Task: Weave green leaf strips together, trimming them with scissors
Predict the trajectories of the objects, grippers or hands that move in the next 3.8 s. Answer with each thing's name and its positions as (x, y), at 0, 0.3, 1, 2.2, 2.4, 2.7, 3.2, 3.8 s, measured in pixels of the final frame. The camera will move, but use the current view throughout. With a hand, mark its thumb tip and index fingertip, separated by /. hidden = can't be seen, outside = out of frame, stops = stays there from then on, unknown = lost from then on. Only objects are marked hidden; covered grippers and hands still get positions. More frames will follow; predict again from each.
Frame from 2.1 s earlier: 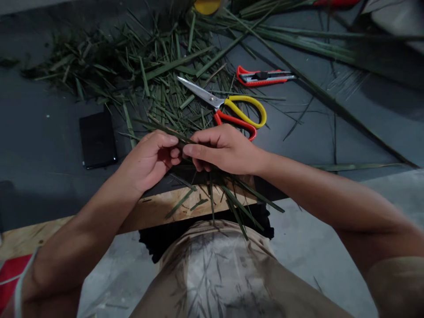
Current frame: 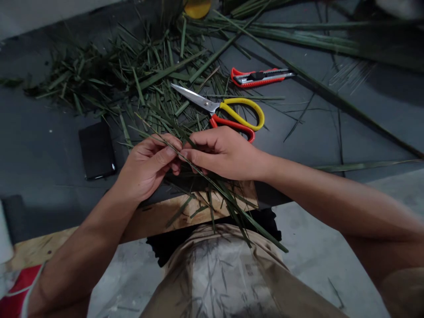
bunch of partly woven green leaf strips: (189, 161) (190, 162) (182, 155) stops
left hand: (185, 149)/(177, 150) (186, 146)/(178, 150) (164, 134)/(157, 141) (160, 139)/(149, 145) (161, 138)/(156, 142) (162, 139)/(156, 144) (166, 140)/(161, 144) (168, 143)/(159, 144)
right hand: (173, 156)/(201, 164) (176, 156)/(200, 165) (178, 160)/(194, 166) (181, 158)/(194, 170) (182, 157)/(194, 169) (180, 158)/(193, 169) (175, 159)/(195, 168) (174, 163)/(196, 171)

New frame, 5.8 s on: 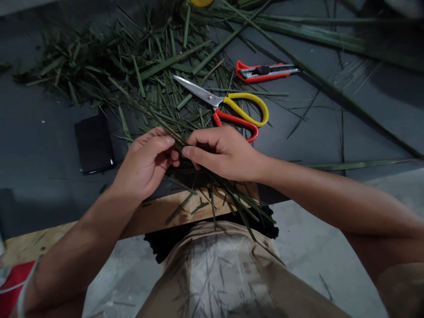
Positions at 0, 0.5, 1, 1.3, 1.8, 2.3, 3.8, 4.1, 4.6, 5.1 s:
left hand: (176, 142)/(175, 140) (178, 143)/(175, 144) (178, 151)/(173, 151) (177, 155)/(170, 154) (175, 138)/(168, 136) (174, 151)/(173, 135) (177, 145)/(171, 137) (173, 147)/(172, 139) (167, 151)/(173, 135) (171, 148)/(170, 134)
right hand: (179, 154)/(191, 163) (177, 153)/(189, 163) (179, 156)/(193, 167) (178, 158)/(191, 168) (176, 150)/(197, 159) (178, 156)/(196, 161) (183, 152)/(200, 158) (179, 155)/(197, 163) (181, 159)/(198, 164) (179, 152)/(197, 160)

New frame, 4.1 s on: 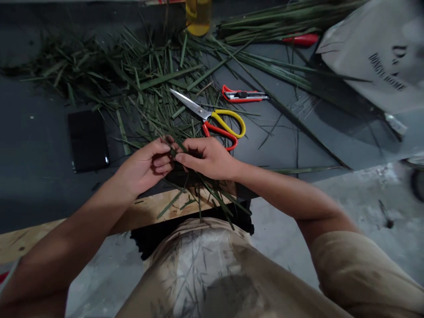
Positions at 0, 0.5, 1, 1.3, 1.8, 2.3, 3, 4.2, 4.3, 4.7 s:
left hand: (171, 151)/(170, 144) (165, 154)/(171, 141) (169, 151)/(169, 140) (174, 150)/(170, 142) (171, 151)/(170, 144) (173, 150)/(170, 143) (171, 149)/(166, 148) (166, 153)/(158, 144) (166, 152)/(158, 145) (166, 146)/(161, 142)

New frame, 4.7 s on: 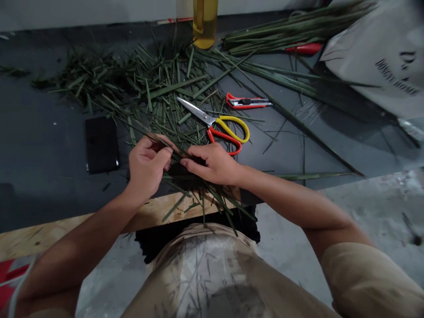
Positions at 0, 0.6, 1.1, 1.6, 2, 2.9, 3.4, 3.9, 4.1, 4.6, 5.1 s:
left hand: (172, 150)/(168, 146) (171, 155)/(168, 148) (169, 144)/(161, 147) (164, 142)/(154, 143) (159, 139)/(150, 139) (139, 120)/(148, 133) (139, 123)/(137, 127) (129, 113)/(128, 127) (132, 112)/(128, 122) (129, 107)/(148, 118) unknown
right hand: (181, 162)/(197, 167) (180, 164)/(195, 168) (181, 164)/(195, 168) (181, 164)/(194, 169) (180, 165)/(195, 169) (179, 169)/(194, 172) (181, 169)/(198, 171) (182, 170)/(198, 173) (181, 167)/(198, 170) (185, 154)/(200, 161) (188, 146)/(202, 154)

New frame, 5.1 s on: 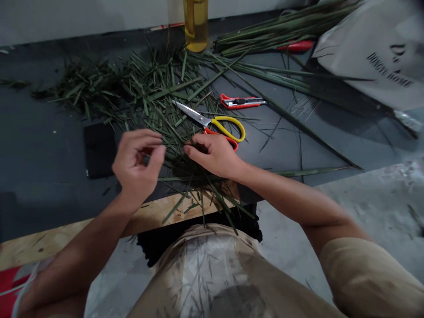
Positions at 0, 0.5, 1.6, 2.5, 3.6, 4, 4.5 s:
right hand: (184, 148)/(198, 155) (179, 159)/(197, 163) (177, 157)/(194, 167) (178, 160)/(193, 169) (181, 160)/(184, 165) (180, 164)/(185, 169) (180, 160)/(184, 164)

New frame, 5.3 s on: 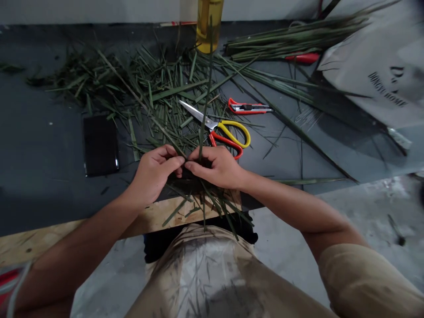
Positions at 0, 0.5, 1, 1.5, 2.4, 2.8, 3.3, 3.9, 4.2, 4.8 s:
bunch of partly woven green leaf strips: (185, 164) (186, 166) (184, 163) (185, 167) (186, 159) (184, 160) (192, 163) (192, 165) stops
left hand: (186, 160)/(180, 161) (186, 162)/(178, 163) (186, 161)/(178, 160) (184, 163)/(179, 163) (183, 154)/(177, 156) (183, 152)/(174, 156) (199, 171)/(189, 164) (191, 166)/(186, 165) (192, 166)/(187, 164) (193, 170)/(191, 171)
right hand: (186, 165)/(189, 167) (186, 167)/(190, 172) (185, 165)/(190, 170) (186, 171)/(190, 173) (188, 149)/(192, 150) (188, 163)/(190, 159) (189, 161)/(197, 156) (188, 166)/(199, 161) (189, 165)/(199, 162) (193, 167)/(200, 167)

